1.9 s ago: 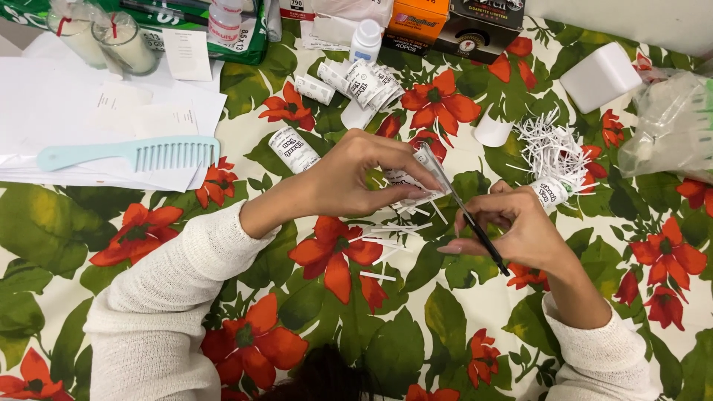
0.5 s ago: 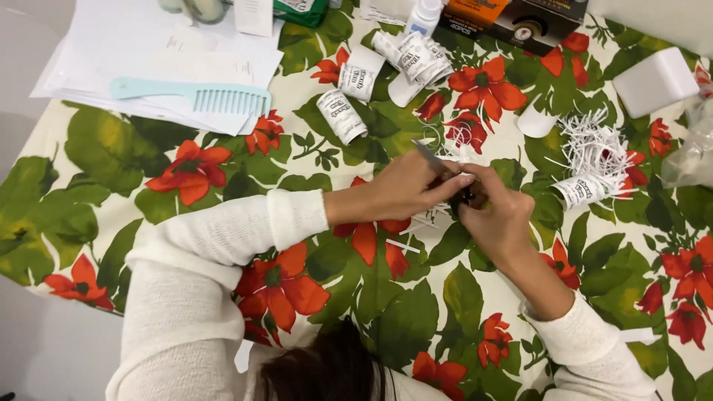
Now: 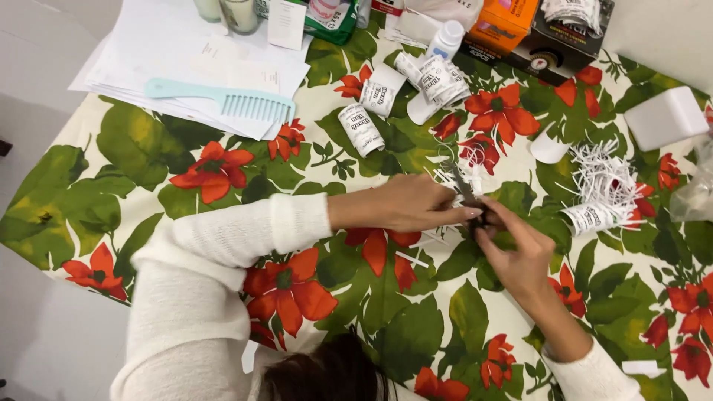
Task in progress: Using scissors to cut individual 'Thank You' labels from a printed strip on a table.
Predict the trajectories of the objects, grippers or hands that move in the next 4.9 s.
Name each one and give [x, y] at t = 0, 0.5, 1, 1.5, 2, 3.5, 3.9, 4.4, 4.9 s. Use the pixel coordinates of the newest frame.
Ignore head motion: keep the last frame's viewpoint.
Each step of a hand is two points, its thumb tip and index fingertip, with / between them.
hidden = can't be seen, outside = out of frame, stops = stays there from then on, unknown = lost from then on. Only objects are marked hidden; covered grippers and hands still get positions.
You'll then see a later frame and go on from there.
black-handled scissors: [470, 200] [502, 234] [498, 237] [496, 239] [490, 239] [525, 253] [522, 252] [521, 249] [510, 247]
white Thank You label: [361, 129] [361, 129] [359, 123] [355, 117] [351, 108] [487, 190] [487, 189] [485, 188] [484, 197]
left hand: [472, 213]/[436, 220] [356, 115]/[340, 114] [357, 106]/[347, 108] [350, 100]/[347, 103] [342, 91]/[337, 92] [479, 198]/[506, 194] [479, 197]/[508, 192] [475, 197]/[505, 193] [474, 207]/[505, 203]
right hand: [475, 226]/[482, 201] [497, 237]/[506, 220] [495, 243]/[505, 224] [499, 241]/[506, 224] [495, 245]/[503, 228] [526, 294]/[514, 246] [526, 292]/[518, 242] [523, 279]/[519, 240] [512, 277]/[506, 241]

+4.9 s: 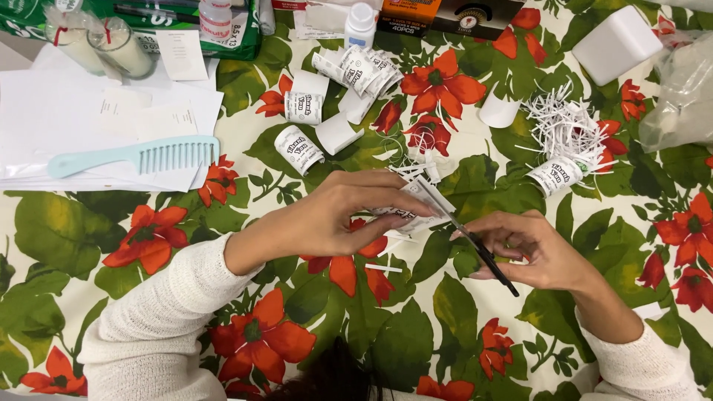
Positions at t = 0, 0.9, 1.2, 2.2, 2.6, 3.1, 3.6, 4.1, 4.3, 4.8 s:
black-handled scissors: [470, 237] [467, 210] [426, 233] [429, 222] [428, 216] [435, 223] [435, 220] [489, 172] [461, 217] [460, 191]
white Thank You label: [414, 206] [398, 154] [391, 159] [391, 159] [390, 158] [403, 178] [404, 180] [416, 185] [415, 221] [401, 179]
left hand: [406, 221]/[436, 211] [399, 183]/[401, 145] [398, 182]/[391, 141] [396, 181]/[389, 145] [397, 181]/[389, 145] [409, 196]/[407, 158] [411, 196]/[408, 161] [417, 208]/[388, 120] [406, 233]/[413, 173] [403, 186]/[399, 188]
right hand: [479, 269]/[464, 232] [483, 200]/[449, 207] [411, 266]/[411, 225] [418, 253]/[418, 222] [418, 251]/[417, 222] [419, 249]/[420, 219] [422, 244]/[424, 217] [437, 206]/[461, 178] [442, 233]/[436, 190] [443, 231]/[446, 193]

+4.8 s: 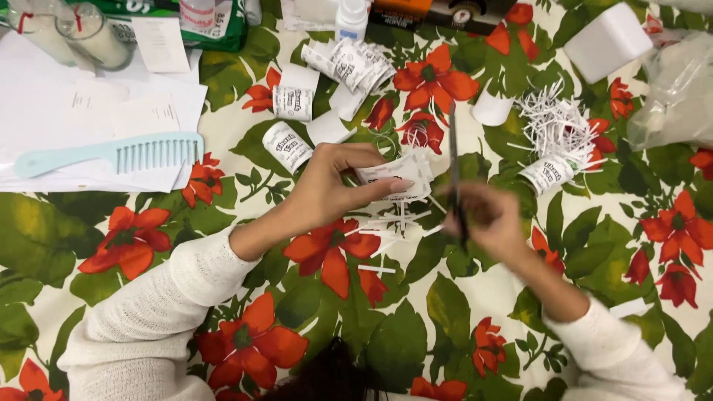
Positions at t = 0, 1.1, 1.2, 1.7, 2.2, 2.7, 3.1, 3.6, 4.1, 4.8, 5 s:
black-handled scissors: [456, 189] [445, 228] [445, 228] [441, 222] [441, 219] [440, 220] [460, 192] [457, 191] [455, 187] [452, 191] [450, 193]
white Thank You label: [398, 178] [402, 180] [402, 179] [401, 178] [401, 179] [402, 186] [300, 83] [289, 93] stops
white Thank You label: [287, 146] [287, 146] [287, 146] [287, 146] [287, 146] [287, 146] [287, 146] [287, 146] [288, 146] [248, 108] [294, 108]
left hand: [401, 185]/[396, 187] [404, 188]/[398, 191] [403, 188]/[397, 191] [402, 188]/[396, 192] [400, 187]/[395, 190] [404, 194]/[400, 194] [315, 78]/[302, 56] [275, 76]/[254, 82] [289, 139]/[273, 134] [242, 98]/[240, 100] [290, 94]/[294, 119]
right hand: [439, 230]/[442, 191] [439, 267]/[430, 221] [440, 268]/[431, 222] [435, 258]/[429, 222] [434, 254]/[431, 222] [430, 254]/[429, 222] [441, 222]/[447, 193] [441, 223]/[445, 197] [441, 224]/[447, 192] [439, 223]/[444, 192] [435, 226]/[440, 195]

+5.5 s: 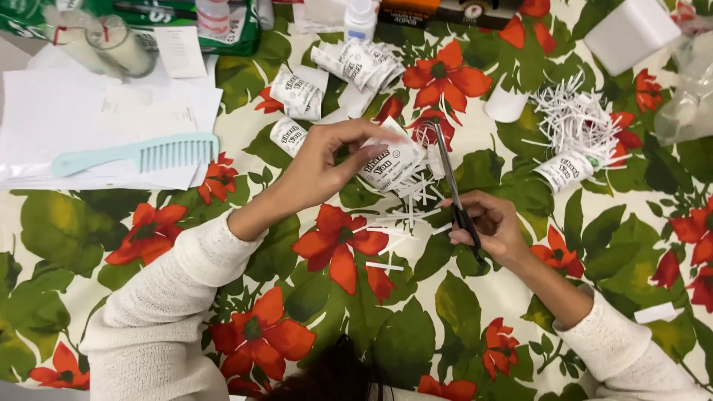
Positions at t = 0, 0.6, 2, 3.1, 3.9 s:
black-handled scissors: [457, 200] [443, 219] [442, 220] [445, 213] [475, 194]
white Thank You label: [392, 156] [391, 174] [391, 175] [391, 182] [426, 219]
left hand: [386, 154]/[405, 145] [397, 188]/[402, 180] [392, 185]/[400, 182] [396, 193]/[405, 190] [405, 229]/[412, 218]
right hand: [448, 234]/[444, 206] [447, 259]/[433, 220] [440, 252]/[434, 223] [440, 246]/[435, 218] [449, 216]/[463, 187]

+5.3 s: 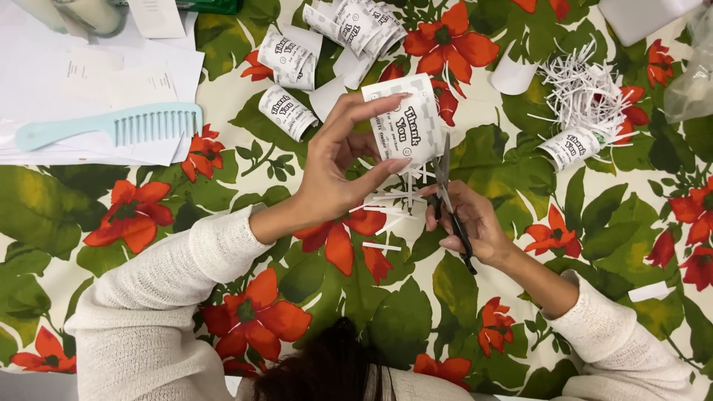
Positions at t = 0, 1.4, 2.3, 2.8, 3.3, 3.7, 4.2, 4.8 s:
white Thank You label: [404, 120] [400, 123] [417, 152] [416, 152] [394, 148] stops
left hand: [401, 162]/[392, 98] [395, 163]/[390, 109] [411, 184]/[415, 137] [409, 180]/[414, 137] [402, 160]/[408, 149] [398, 165]/[405, 162] stops
right hand: [439, 244]/[423, 192] [430, 226]/[429, 195] [436, 224]/[437, 191] [434, 219]/[435, 187] [455, 230]/[436, 193] [450, 230]/[436, 197] stops

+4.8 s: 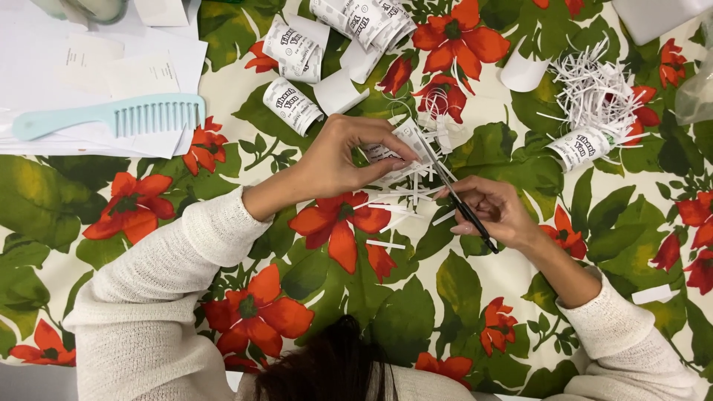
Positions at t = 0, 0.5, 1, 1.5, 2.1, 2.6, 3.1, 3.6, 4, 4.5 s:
black-handled scissors: [451, 189] [449, 189] [448, 195] [466, 179] [469, 175] [467, 178] [463, 179] [462, 182] [464, 187] [464, 200]
white Thank You label: [401, 149] [400, 147] [403, 159] [366, 79] [299, 12] stops
white Thank You label: [293, 106] [293, 106] [293, 106] [293, 106] [293, 106] [264, 115] [224, 118] [248, 72] [383, 121] [399, 159]
left hand: [405, 164]/[415, 161] [405, 161]/[414, 158] [407, 175]/[416, 172] [360, 80]/[376, 60] [261, 62]/[245, 69] [266, 103]/[261, 120] [230, 115]/[176, 121] [247, 83]/[229, 92] [400, 156]/[408, 131] [405, 175]/[414, 170]
right hand: [453, 228]/[443, 197] [450, 225]/[442, 196] [448, 231]/[441, 201] [456, 206]/[457, 184] [468, 216]/[459, 184] [466, 215]/[457, 184] [463, 218]/[454, 189] [460, 222]/[454, 192] [459, 222]/[449, 185] [469, 229]/[450, 194]

